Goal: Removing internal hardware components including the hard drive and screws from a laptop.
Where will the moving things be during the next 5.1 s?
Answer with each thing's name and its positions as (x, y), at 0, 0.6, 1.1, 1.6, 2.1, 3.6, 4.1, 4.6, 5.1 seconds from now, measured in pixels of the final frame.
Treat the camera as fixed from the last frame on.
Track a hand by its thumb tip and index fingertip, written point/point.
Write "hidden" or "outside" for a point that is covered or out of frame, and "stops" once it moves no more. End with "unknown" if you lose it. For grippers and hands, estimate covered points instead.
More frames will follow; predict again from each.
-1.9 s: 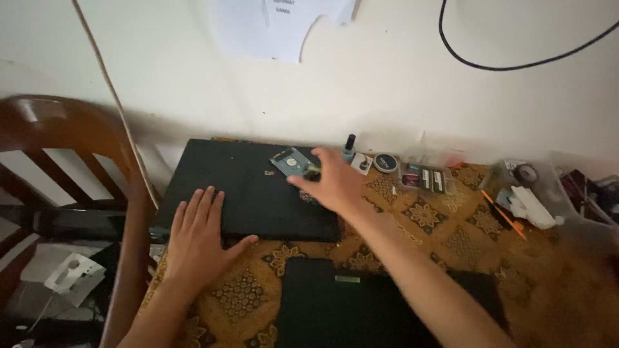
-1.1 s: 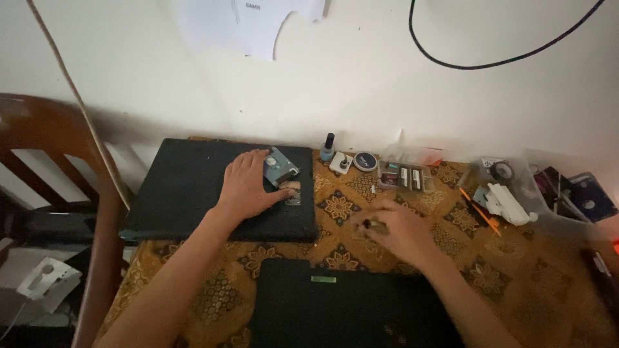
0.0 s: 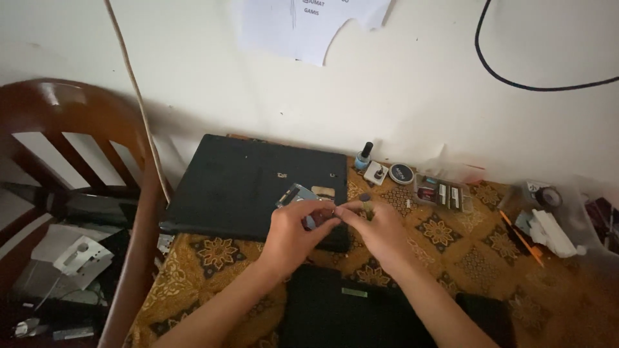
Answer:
green precision screwdriver: (368, 212) (368, 210) (370, 200) (364, 194) (348, 146) (340, 148) (344, 148) (342, 150) (340, 153)
left hand: (335, 223)/(335, 209) (326, 214)/(333, 206) (333, 223)/(335, 213) (328, 218)/(329, 209) (335, 173)/(332, 167) (331, 175)/(328, 171) (334, 173)/(332, 170) (327, 170)/(330, 170) (311, 166)/(320, 164)
right hand: (337, 207)/(335, 210) (338, 212)/(334, 215) (375, 185)/(360, 186) (354, 190)/(354, 185) (335, 154)/(349, 132) (341, 160)/(335, 140) (341, 161)/(339, 126) (335, 158)/(335, 127) (338, 163)/(334, 131)

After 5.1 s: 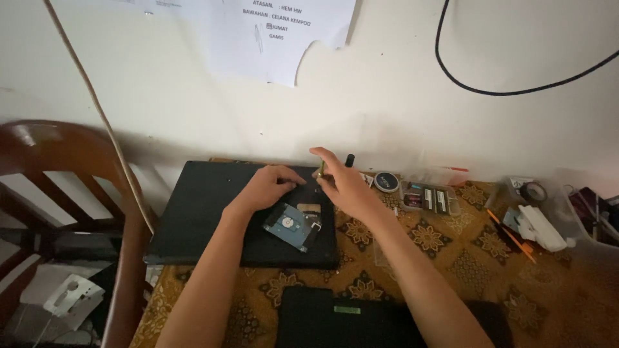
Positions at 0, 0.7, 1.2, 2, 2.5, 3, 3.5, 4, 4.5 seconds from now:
green precision screwdriver: (321, 169) (321, 170) (330, 171) (325, 172) (320, 171) (334, 163) (424, 224) (411, 230) (426, 229)
left hand: (294, 185)/(304, 182) (294, 185)/(305, 182) (290, 177)/(300, 173) (289, 177)/(300, 173) (288, 178)/(299, 174) (288, 177)/(296, 173) (365, 234)/(358, 234) (378, 242)/(378, 242) (388, 249)/(390, 242)
right hand: (320, 180)/(313, 148) (318, 179)/(314, 149) (317, 176)/(327, 153) (313, 178)/(321, 149) (315, 183)/(307, 149) (319, 170)/(336, 138) (414, 240)/(432, 198) (402, 241)/(411, 204) (413, 236)/(438, 199)

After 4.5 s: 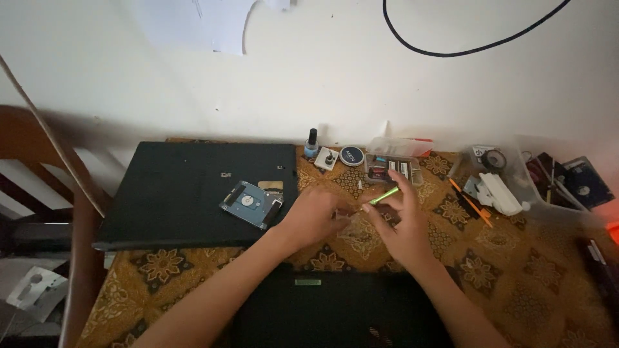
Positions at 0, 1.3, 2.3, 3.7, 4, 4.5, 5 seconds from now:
green precision screwdriver: (380, 198) (375, 205) (349, 207) (209, 153) stops
left hand: (346, 221)/(349, 214) (347, 220)/(349, 213) (329, 213)/(330, 212) (218, 175)/(220, 171) (216, 178)/(221, 172) (207, 168)/(213, 163) (205, 168)/(213, 162)
right hand: (368, 206)/(391, 168) (364, 213)/(386, 176) (345, 213)/(349, 183) (212, 164)/(190, 127) (210, 163)/(188, 131) (208, 163)/(195, 131) (209, 164)/(192, 129)

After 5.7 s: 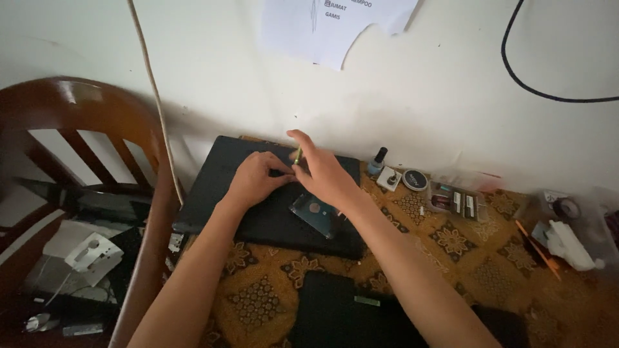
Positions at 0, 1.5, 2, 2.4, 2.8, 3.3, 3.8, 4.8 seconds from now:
left hand: (292, 178)/(292, 173) (273, 166)/(280, 165) (261, 164)/(266, 162) stops
right hand: (293, 167)/(287, 133) (295, 167)/(290, 132) (293, 166)/(299, 133) (291, 167)/(292, 135) (288, 166)/(289, 141) (289, 163)/(288, 139) (292, 164)/(299, 145) (295, 163)/(305, 141)

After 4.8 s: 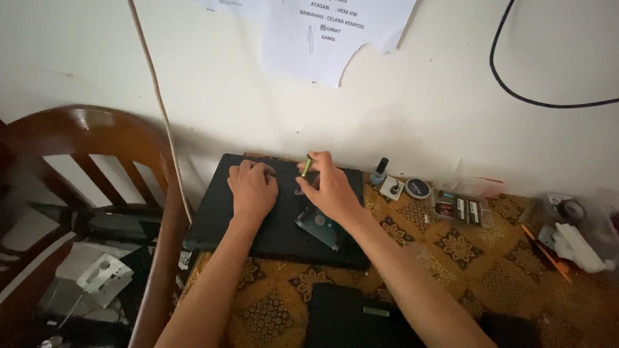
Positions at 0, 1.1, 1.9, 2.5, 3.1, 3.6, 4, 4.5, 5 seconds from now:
blue laptop hard drive: (323, 226) (323, 226) (323, 226) (327, 232) (313, 199) stops
green precision screwdriver: (306, 168) (293, 169) (395, 162) (552, 295) (557, 305) (557, 305) (544, 307) (468, 276) (366, 253)
left hand: (265, 180)/(271, 180) (262, 177)/(271, 178) (274, 178)/(276, 175) (331, 255)/(339, 211) (325, 217)/(309, 180) (333, 311)/(319, 286) (319, 307)/(332, 292) (340, 314)/(346, 285) (341, 315)/(336, 278)
right hand: (298, 177)/(307, 155) (287, 179)/(291, 159) (388, 177)/(412, 150) (544, 321)/(537, 303) (560, 327)/(541, 305) (528, 324)/(523, 317) (544, 321)/(543, 302) (468, 287)/(500, 252) (372, 276)/(384, 247)

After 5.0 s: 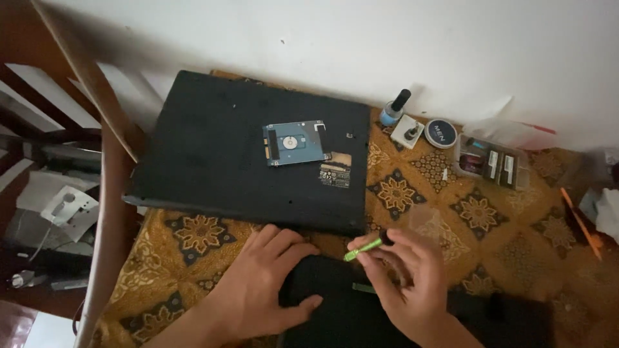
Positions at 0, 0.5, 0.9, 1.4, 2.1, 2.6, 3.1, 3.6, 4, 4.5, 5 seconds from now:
green precision screwdriver: (364, 248) (345, 262) (342, 268) (319, 285) (315, 276) (323, 312) (333, 323) (327, 295) (346, 308) (370, 305) (351, 304)
left hand: (322, 300)/(321, 252) (323, 301)/(320, 251) (322, 302)/(318, 251) (321, 303)/(319, 252) (322, 305)/(321, 259) (323, 309)/(321, 260) (324, 305)/(323, 261) (360, 228)/(376, 218) (418, 252)/(428, 237) (426, 248)/(436, 217) (437, 223)/(429, 224)
right hand: (368, 261)/(389, 228) (354, 282)/(366, 250) (350, 282)/(375, 248) (335, 311)/(344, 276) (308, 286)/(317, 280) (320, 302)/(325, 281) (312, 298)/(332, 290) (317, 294)/(309, 285) (328, 306)/(301, 283) (336, 325)/(315, 284) (331, 309)/(304, 283)

